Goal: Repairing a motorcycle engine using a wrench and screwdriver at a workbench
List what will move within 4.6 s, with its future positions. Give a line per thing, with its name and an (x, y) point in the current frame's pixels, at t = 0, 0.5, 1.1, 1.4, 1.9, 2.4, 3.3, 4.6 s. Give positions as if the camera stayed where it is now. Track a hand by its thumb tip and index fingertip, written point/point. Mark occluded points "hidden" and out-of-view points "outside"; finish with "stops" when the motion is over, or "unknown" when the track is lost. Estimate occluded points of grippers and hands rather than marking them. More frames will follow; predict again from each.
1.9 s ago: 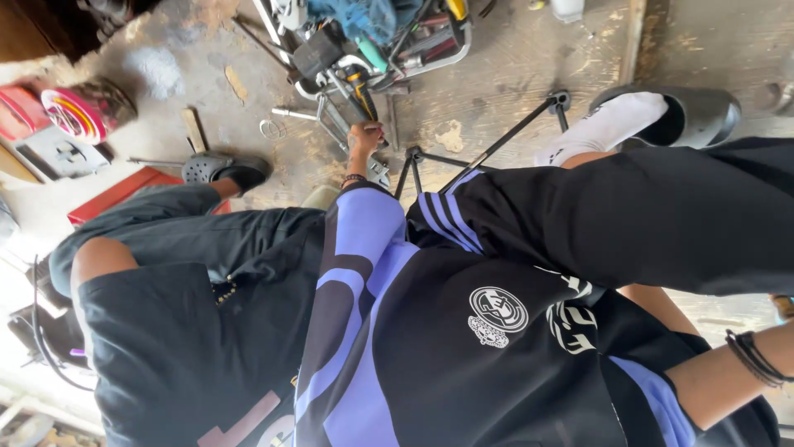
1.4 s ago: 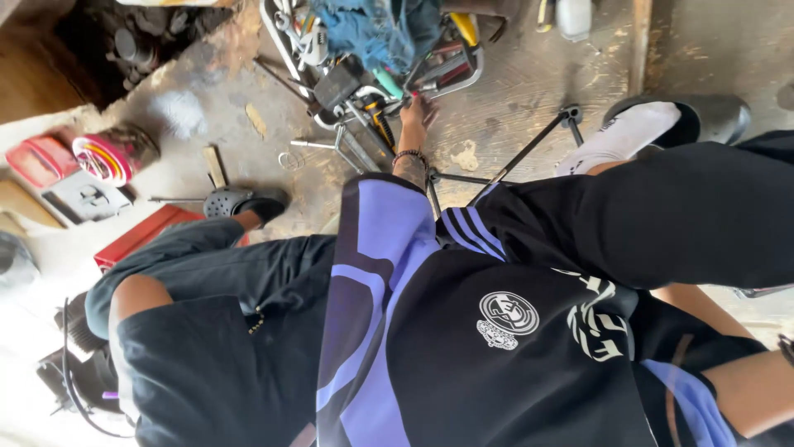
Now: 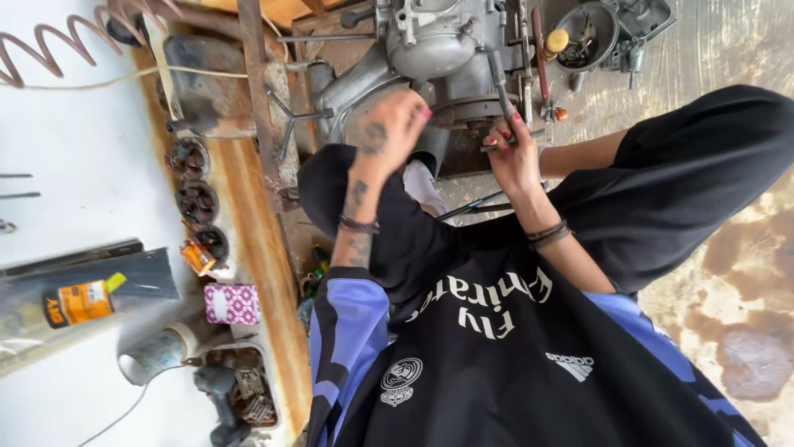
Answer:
L-shaped socket wrench: (502, 99) (487, 100) (484, 92) (480, 87) (483, 92) (486, 91) (485, 90) (474, 104)
left hand: (428, 120)/(425, 118) (428, 35)/outside (432, 28)/outside (435, 33)/outside (436, 32)/outside (436, 32)/outside (438, 30)/outside (472, 133)/(467, 153)
right hand: (513, 116)/(507, 110) (492, 113)/(493, 113) (492, 108)/(480, 96) (478, 111)/(479, 104) (491, 108)/(479, 100) (487, 108)/(490, 99) (484, 113)/(488, 101) (474, 145)/(505, 83)

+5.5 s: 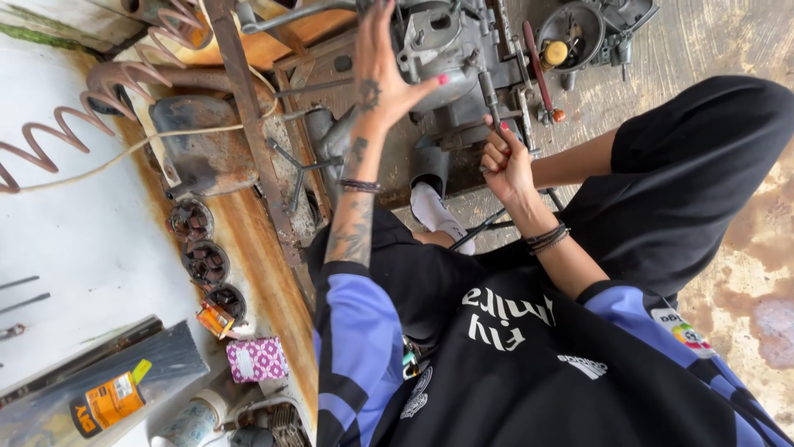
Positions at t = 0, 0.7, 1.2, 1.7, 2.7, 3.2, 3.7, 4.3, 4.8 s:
L-shaped socket wrench: (493, 109) (491, 110) (495, 117) (494, 115) (485, 134) (491, 125) stops
left hand: (451, 76)/(388, 7) (462, 81)/(426, 44) (502, 139)/(498, 149) (509, 123)/(501, 139) (464, 124)/(465, 137) (458, 123)/(465, 124) (493, 102)/(507, 106) (490, 95)/(506, 105) (489, 93)/(505, 104)
right hand: (499, 129)/(488, 120) (500, 132)/(486, 122) (530, 132)/(501, 123) (567, 106)/(550, 139) (503, 128)/(472, 121) (538, 146)/(500, 149) (506, 140)/(510, 157) (512, 139)/(506, 153) (524, 139)/(494, 145)

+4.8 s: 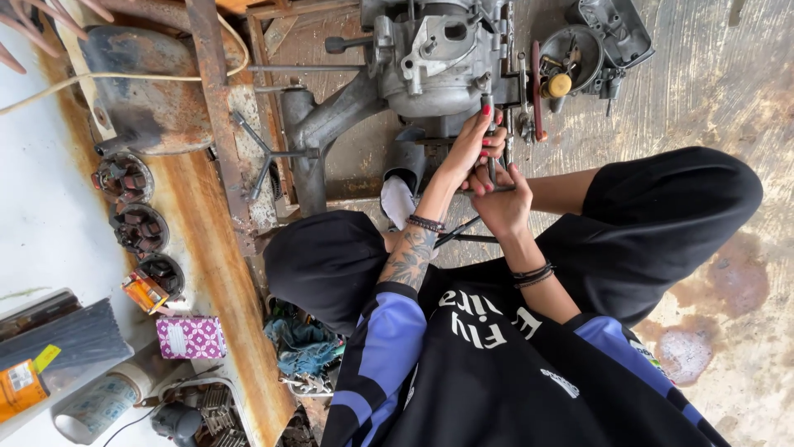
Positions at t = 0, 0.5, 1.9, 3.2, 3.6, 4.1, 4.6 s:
L-shaped socket wrench: (490, 143) (492, 139) (482, 147) (484, 127) stops
left hand: (488, 108)/(502, 122) (489, 101)/(506, 108) (466, 158)/(467, 171) (493, 142)/(482, 149) (498, 140)/(490, 155) stops
right hand: (514, 165)/(483, 164) (524, 137)/(504, 132) (513, 164)/(483, 155) (524, 152)/(518, 179) (530, 155)/(523, 181) stops

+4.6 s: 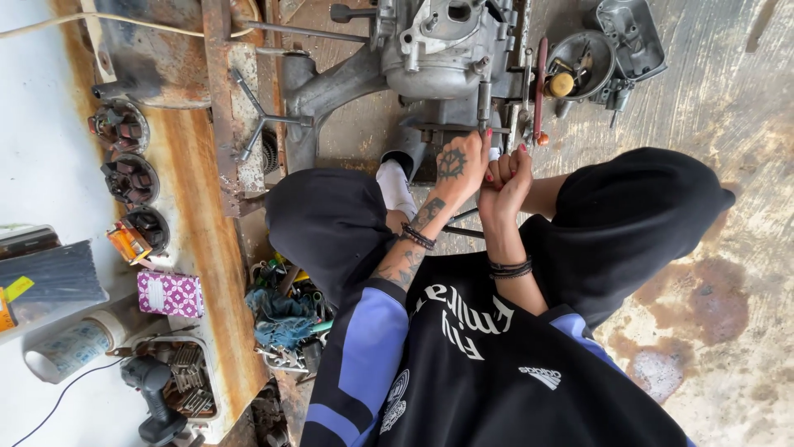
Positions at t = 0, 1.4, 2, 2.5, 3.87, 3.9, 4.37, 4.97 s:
L-shaped socket wrench: (483, 122) (271, 306) hidden hidden hidden hidden (293, 308) (293, 308)
Y-shaped three-way socket wrench: (263, 118) (275, 109) (404, 157) (516, 153) (480, 130) (481, 131) (480, 127) (468, 113)
left hand: (495, 134)/(480, 153) (287, 295)/(294, 303) (288, 297)/(293, 300) (263, 277)/(265, 276) (472, 141)/(469, 147) (474, 140)/(470, 145) (471, 132)/(470, 137) (456, 121)/(464, 119)
right hand: (524, 147)/(514, 176) (277, 129)/(251, 112) (387, 168)/(382, 163) (505, 157)/(503, 161) (485, 131)/(486, 113) (484, 131)/(485, 114) (527, 147)/(511, 142) (429, 118)/(437, 153)

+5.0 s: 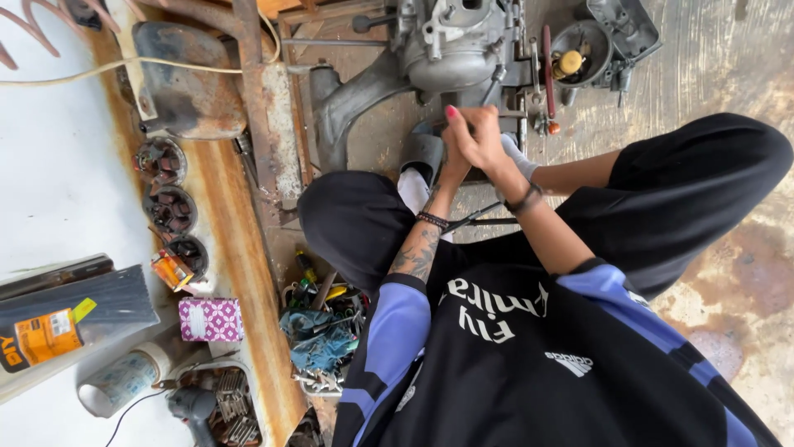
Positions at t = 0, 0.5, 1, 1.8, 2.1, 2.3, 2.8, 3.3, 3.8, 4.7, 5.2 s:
Y-shaped three-way socket wrench: (481, 109) (515, 127) (504, 124) (505, 121) (506, 120) (505, 120) (506, 121) (509, 120) (507, 120) (503, 125) (504, 126)
left hand: (470, 119)/(477, 118) (519, 132)/(523, 124) (504, 130)/(514, 118) (503, 125)/(512, 119) (505, 123)/(515, 115) (504, 124)/(514, 117) (506, 124)/(514, 117) (507, 126)/(515, 119) (508, 128)/(518, 118) (501, 121)/(500, 121) (502, 123)/(500, 123)
right hand: (452, 108)/(462, 141) (563, 122)/(560, 112) (545, 137)/(524, 130) (524, 124)/(519, 124) stops

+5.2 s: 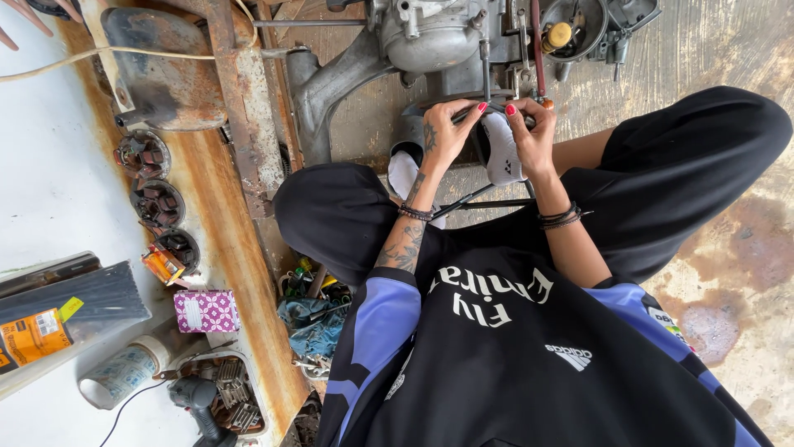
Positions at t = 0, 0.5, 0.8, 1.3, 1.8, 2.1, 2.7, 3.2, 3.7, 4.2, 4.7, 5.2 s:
Y-shaped three-way socket wrench: (488, 106) (489, 105) (488, 101) (489, 105) (498, 117) (510, 111) (497, 102) (495, 102) (493, 97) (495, 96) (490, 91) (484, 97)
left hand: (485, 102)/(484, 102) (486, 103)/(485, 103) (486, 102)/(486, 102) (482, 105)/(485, 102) (486, 118)/(495, 112) (485, 111)/(487, 104) (478, 113)/(481, 97) (494, 103)/(494, 95) (491, 97)/(464, 91) (492, 105)/(479, 89) (480, 97)/(474, 86) (468, 106)/(459, 98)
right hand: (506, 102)/(500, 103) (506, 103)/(501, 106) (509, 101)/(501, 105) (505, 106)/(502, 104) (512, 120)/(509, 113) (514, 112)/(514, 93) (501, 109)/(502, 109) (501, 101)/(501, 110) (494, 71)/(485, 81) (494, 58)/(494, 80) (486, 68)/(488, 85) (490, 64)/(492, 84)

